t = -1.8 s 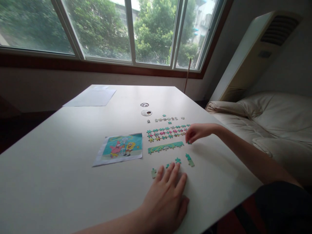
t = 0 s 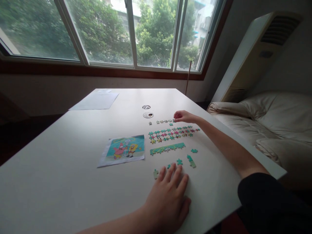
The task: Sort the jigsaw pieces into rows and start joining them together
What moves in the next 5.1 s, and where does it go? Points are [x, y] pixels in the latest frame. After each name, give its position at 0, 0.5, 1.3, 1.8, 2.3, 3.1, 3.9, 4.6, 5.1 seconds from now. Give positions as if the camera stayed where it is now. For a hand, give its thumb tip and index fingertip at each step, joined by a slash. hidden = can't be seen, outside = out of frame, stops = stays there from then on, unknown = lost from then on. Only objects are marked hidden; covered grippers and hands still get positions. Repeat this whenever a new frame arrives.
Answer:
teal jigsaw piece: [175, 120] [198, 147] stops
teal jigsaw piece: [171, 124] [171, 124] [171, 124] [171, 125] [171, 124] [198, 157] [198, 157] [199, 158] [196, 154]
left hand: [191, 201]/[190, 179] [190, 201]/[190, 178] [188, 200]/[189, 178] [186, 201]/[189, 179] [190, 200]/[190, 179] [185, 198]/[190, 178] [157, 205]/[167, 189] stops
right hand: [174, 122]/[174, 119] [200, 149]/[199, 147] [174, 125]/[174, 124] [171, 128]/[172, 126] [172, 127]/[171, 124] [202, 160]/[200, 156] [201, 159]/[198, 155] [202, 162]/[198, 159] [198, 158]/[195, 156]

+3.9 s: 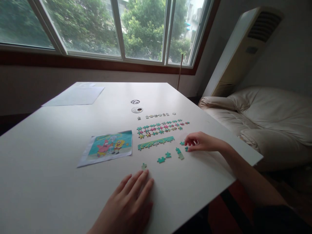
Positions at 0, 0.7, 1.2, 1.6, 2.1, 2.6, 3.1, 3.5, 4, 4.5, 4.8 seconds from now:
teal jigsaw piece: [187, 149] [187, 150] [184, 146] [150, 158] [144, 162] stops
left hand: [144, 200]/[154, 183] [144, 200]/[155, 184] [144, 200]/[155, 183] [144, 201]/[155, 183] [144, 201]/[155, 183] [143, 201]/[155, 183] [145, 199]/[152, 176] stops
right hand: [189, 151]/[187, 147] [190, 154]/[187, 151] [186, 150]/[183, 149] [152, 159]/[151, 157] [145, 162]/[144, 161] [155, 153]/[155, 152] [179, 144]/[180, 144] [193, 131]/[195, 132] [185, 144]/[183, 141] [165, 164]/[162, 159] [165, 165]/[163, 163]

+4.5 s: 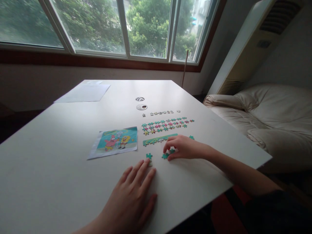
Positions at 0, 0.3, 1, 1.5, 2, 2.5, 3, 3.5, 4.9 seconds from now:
teal jigsaw piece: [149, 156] [149, 156] [158, 162] [158, 162] [158, 162] [158, 162] [158, 162] [158, 162] [160, 164]
teal jigsaw piece: [165, 156] [166, 158] [158, 150] [157, 155] [157, 156] [157, 156] [157, 156] [157, 156] [159, 158]
teal jigsaw piece: [172, 151] [172, 151] [172, 151] [172, 151] [172, 151] [172, 151] [172, 151] [171, 153] [159, 151]
pale green jigsaw corner piece: [150, 163] [150, 163] [158, 171] [158, 171] [158, 171] [158, 171] [158, 171] [158, 171] [160, 173]
left hand: [151, 192]/[156, 172] [151, 192]/[156, 172] [153, 197]/[163, 180] [154, 197]/[163, 180] [152, 196]/[163, 180] [153, 195]/[163, 180] [151, 195]/[163, 180] [151, 195]/[162, 180] [152, 196]/[164, 182]
right hand: [169, 160]/[166, 155] [169, 161]/[167, 158] [160, 151]/[153, 148] [158, 156]/[155, 153] [158, 157]/[155, 154] [178, 139]/[175, 138] [175, 155]/[173, 151] [173, 156]/[166, 153] [157, 151]/[158, 150]

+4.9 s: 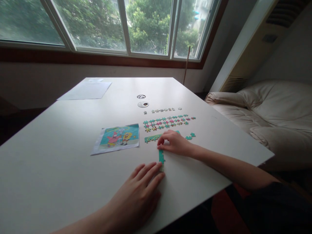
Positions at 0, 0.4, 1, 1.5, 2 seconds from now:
teal jigsaw piece: [161, 160] [161, 161] [161, 164] [156, 165] [151, 157]
teal jigsaw piece: [161, 154] [161, 155] [160, 157] [153, 159] [150, 151]
teal jigsaw piece: [160, 148] [161, 148] [159, 151] [151, 152] [148, 145]
pale green jigsaw corner piece: [162, 168] [162, 168] [162, 171] [157, 167] [152, 164]
left hand: [154, 191]/[166, 177] [155, 190]/[165, 181] [157, 192]/[166, 186] [155, 194]/[164, 189] [140, 158]/[144, 153]
right hand: [159, 148]/[159, 147] [167, 143]/[167, 144] [165, 150]/[164, 150] [156, 149]/[155, 149] [152, 144]/[151, 143]

